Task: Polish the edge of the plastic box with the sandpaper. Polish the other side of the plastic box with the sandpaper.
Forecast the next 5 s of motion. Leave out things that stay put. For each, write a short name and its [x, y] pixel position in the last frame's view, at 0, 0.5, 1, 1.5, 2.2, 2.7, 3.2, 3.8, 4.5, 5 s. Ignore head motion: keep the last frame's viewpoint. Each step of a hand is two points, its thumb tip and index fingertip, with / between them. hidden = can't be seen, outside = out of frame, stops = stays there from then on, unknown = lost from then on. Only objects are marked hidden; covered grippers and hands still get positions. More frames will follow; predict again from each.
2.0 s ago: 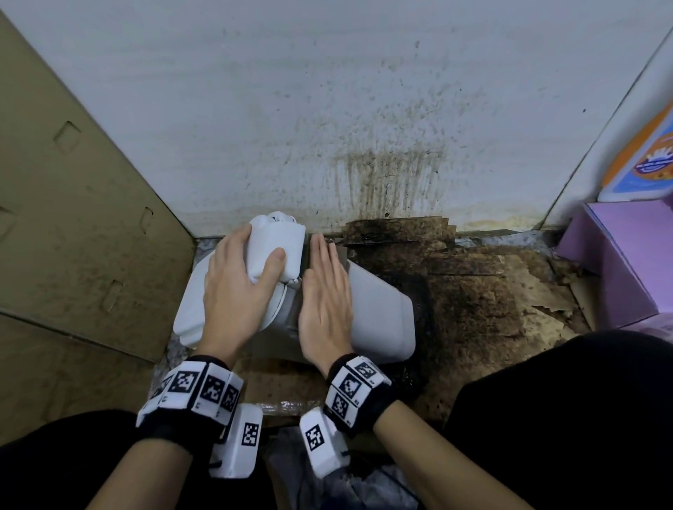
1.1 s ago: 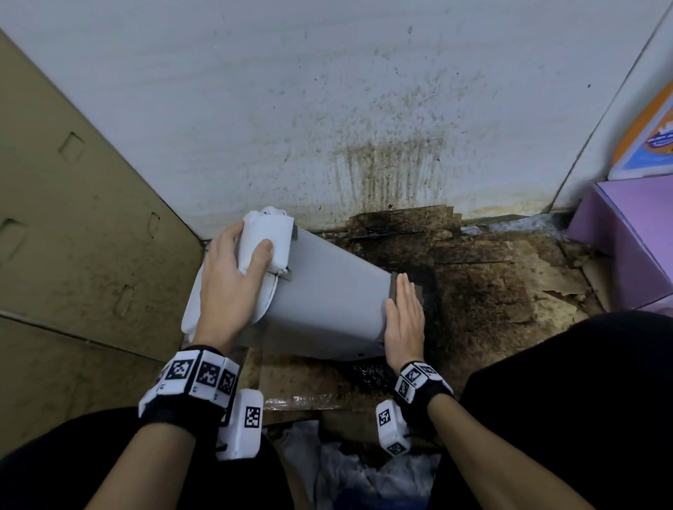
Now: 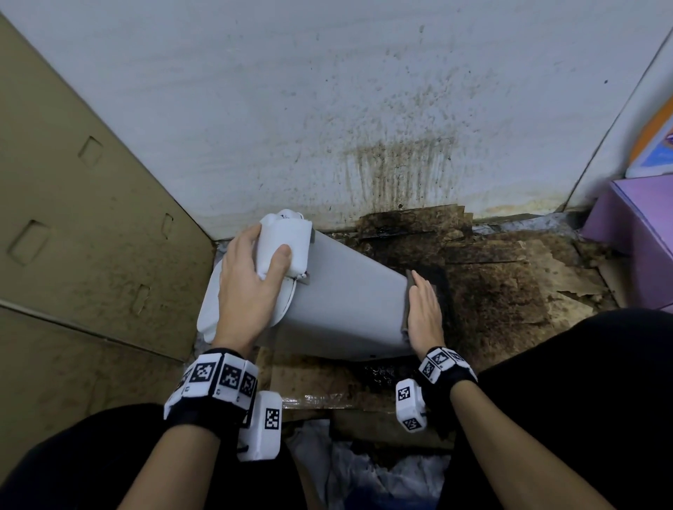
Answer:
white lidded plastic box: [310, 294] [308, 294] [310, 294] [313, 292] [309, 292] [314, 295] [316, 290] [386, 295] [400, 297] [402, 310]
folded dark sandpaper: [409, 300] [319, 267] [392, 290] [382, 282] [327, 268] [356, 266] [384, 242] [493, 229] [525, 264] [536, 293]
left hand: [280, 246]/[261, 222] [285, 248]/[264, 224] [284, 247]/[264, 222] [289, 244]/[267, 221] [289, 243]/[266, 222] [298, 244]/[274, 219] [346, 235]/[330, 214] [302, 266]/[278, 264] [317, 266]/[306, 290] [308, 263]/[306, 268]
right hand: [415, 290]/[412, 273] [330, 250]/[328, 224] [395, 288]/[396, 263] [385, 280]/[390, 255] [329, 269]/[339, 236] [365, 248]/[363, 227] [397, 218]/[389, 190] [502, 236]/[489, 217] [528, 269]/[526, 248] [545, 305]/[542, 283]

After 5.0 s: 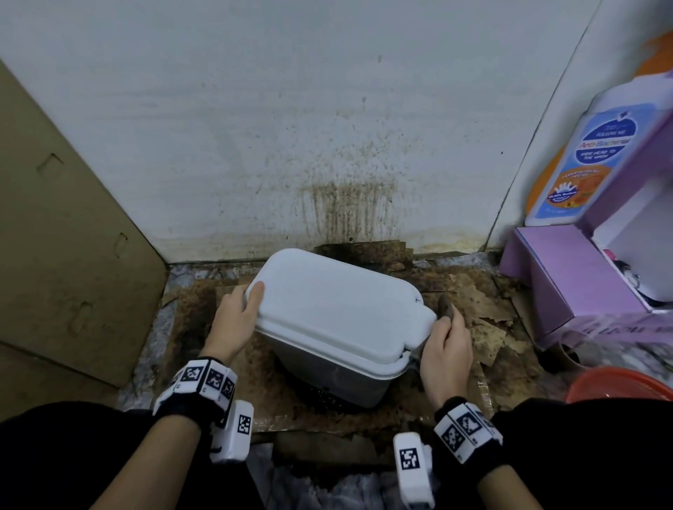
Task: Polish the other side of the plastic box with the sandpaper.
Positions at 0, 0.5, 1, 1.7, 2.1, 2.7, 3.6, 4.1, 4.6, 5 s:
white lidded plastic box: [339, 323] [334, 323] [336, 320] [334, 309] [330, 310] [333, 310] [329, 315] [327, 314] [294, 313] [281, 314]
folded dark sandpaper: [444, 308] [418, 298] [382, 272] [394, 298] [380, 286] [373, 270] [379, 287] [375, 284] [342, 296] [327, 323]
left hand: [258, 279]/[257, 286] [289, 310]/[246, 316] [315, 318]/[254, 310] [311, 283]/[291, 256] [303, 291]/[285, 283] [307, 306]/[291, 295] [295, 306]/[298, 290] [292, 304]/[274, 280] [329, 295]/[305, 265] [289, 299]/[277, 267]
right hand: [449, 317]/[449, 301] [411, 260]/[402, 248] [388, 271]/[373, 265] [395, 304]/[394, 288] [385, 289]/[381, 275] [370, 271]/[370, 258] [380, 292]/[382, 275] [374, 287]/[380, 271] [339, 291]/[339, 271] [333, 311]/[334, 293]

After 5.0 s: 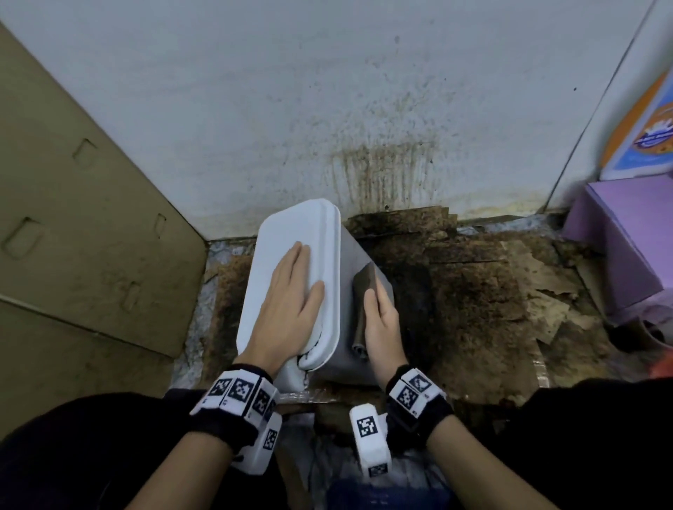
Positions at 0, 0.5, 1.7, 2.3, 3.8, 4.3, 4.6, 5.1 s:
folded dark sandpaper: [361, 303] [325, 312] [320, 297] [369, 324] [325, 306] [371, 327] [381, 333] [333, 299]
left hand: [318, 279]/[304, 244] [295, 279]/[284, 248] [292, 282]/[278, 248] [293, 281]/[280, 247] [289, 286]/[275, 250] [292, 287]/[278, 251] [291, 287]/[278, 250] [301, 284]/[288, 248]
right hand: [367, 290]/[368, 270] [334, 303]/[330, 278] [323, 306]/[326, 277] [371, 325]/[379, 307] [328, 315]/[336, 288] [375, 334]/[379, 313] [380, 337]/[389, 323] [334, 310]/[342, 282]

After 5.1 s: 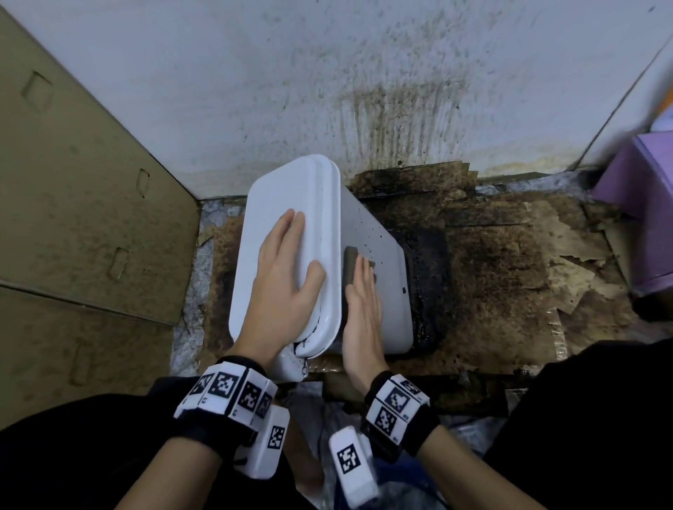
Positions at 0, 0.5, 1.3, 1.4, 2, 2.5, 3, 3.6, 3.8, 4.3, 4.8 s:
folded dark sandpaper: [350, 273] [341, 250] [339, 244] [337, 243] [338, 223] [378, 246] [336, 237] [389, 262] [386, 260] [343, 229] [388, 251]
left hand: [316, 259]/[298, 214] [309, 259]/[294, 215] [304, 259]/[288, 216] [302, 259]/[285, 215] [302, 261]/[288, 215] [309, 259]/[293, 213] [306, 263]/[289, 217] [300, 263]/[286, 218] [306, 263]/[290, 217] [315, 261]/[298, 214] [314, 260]/[298, 214]
right hand: [353, 287]/[360, 253] [344, 248]/[350, 217] [338, 252]/[352, 221] [337, 249]/[350, 219] [339, 222]/[350, 196] [377, 244]/[386, 227] [339, 227]/[348, 202] [388, 255]/[396, 242] [385, 257]/[394, 241] [348, 224]/[349, 190] [390, 244]/[394, 230]

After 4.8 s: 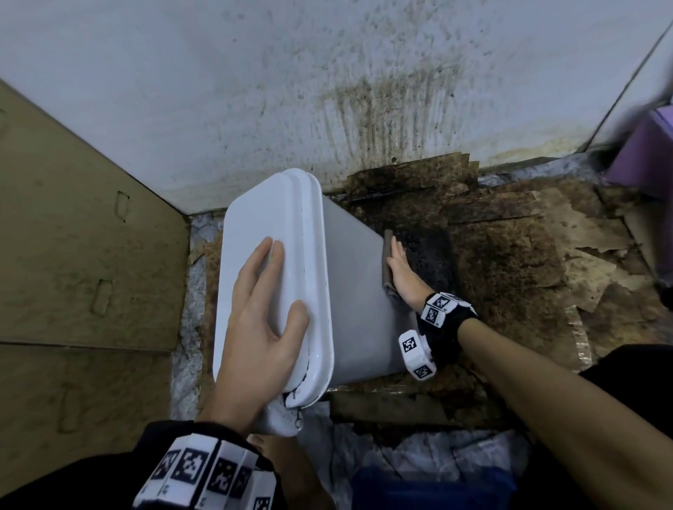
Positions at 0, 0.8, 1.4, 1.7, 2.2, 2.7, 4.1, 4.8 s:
white lidded plastic box: [311, 292] [314, 296] [309, 299] [310, 301] [310, 300] [319, 300] [297, 307] [293, 308]
folded dark sandpaper: [387, 261] [354, 281] [371, 307] [335, 306] [397, 319] [370, 313] [343, 316] [335, 315]
left hand: [300, 297]/[278, 244] [304, 296]/[281, 242] [290, 298]/[268, 244] [295, 299]/[271, 244] [306, 299]/[280, 242] [317, 295]/[294, 239] [307, 293]/[309, 241] [299, 292]/[301, 240]
right hand: [388, 254]/[393, 237] [363, 291]/[364, 254] [368, 312]/[379, 282] [345, 326]/[339, 286] [397, 330]/[403, 303] [372, 327]/[380, 293] [351, 325]/[348, 290] [335, 317]/[340, 267]

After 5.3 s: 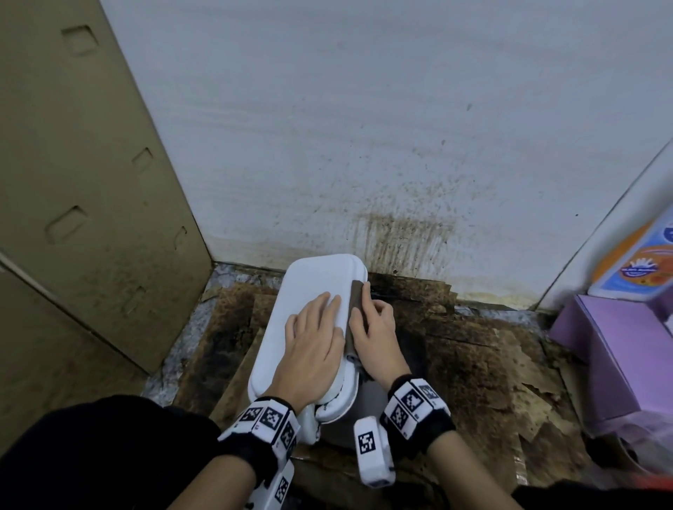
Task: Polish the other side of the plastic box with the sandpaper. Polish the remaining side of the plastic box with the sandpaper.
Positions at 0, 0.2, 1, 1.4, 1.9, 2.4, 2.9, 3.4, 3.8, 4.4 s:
white lidded plastic box: [321, 342] [320, 342] [312, 344] [311, 340] [309, 338] [311, 338] [320, 341] [352, 347] [373, 354] [376, 354]
folded dark sandpaper: [355, 311] [357, 339] [351, 291] [342, 330] [341, 342] [344, 320] [355, 353] [414, 361] [420, 351] [408, 352]
left hand: [335, 330]/[339, 298] [339, 330]/[343, 299] [326, 325]/[331, 297] [323, 327]/[330, 298] [319, 325]/[326, 296] [319, 325]/[328, 296] [335, 328]/[341, 300] [385, 339]/[384, 305] [399, 334]/[404, 309] [334, 342]/[328, 324]
right hand: [355, 309]/[366, 281] [356, 344]/[369, 311] [349, 276]/[358, 261] [342, 334]/[356, 302] [344, 337]/[352, 307] [348, 311]/[358, 287] [352, 357]/[371, 328] [422, 352]/[430, 332] [424, 348]/[430, 314] [407, 354]/[422, 324]

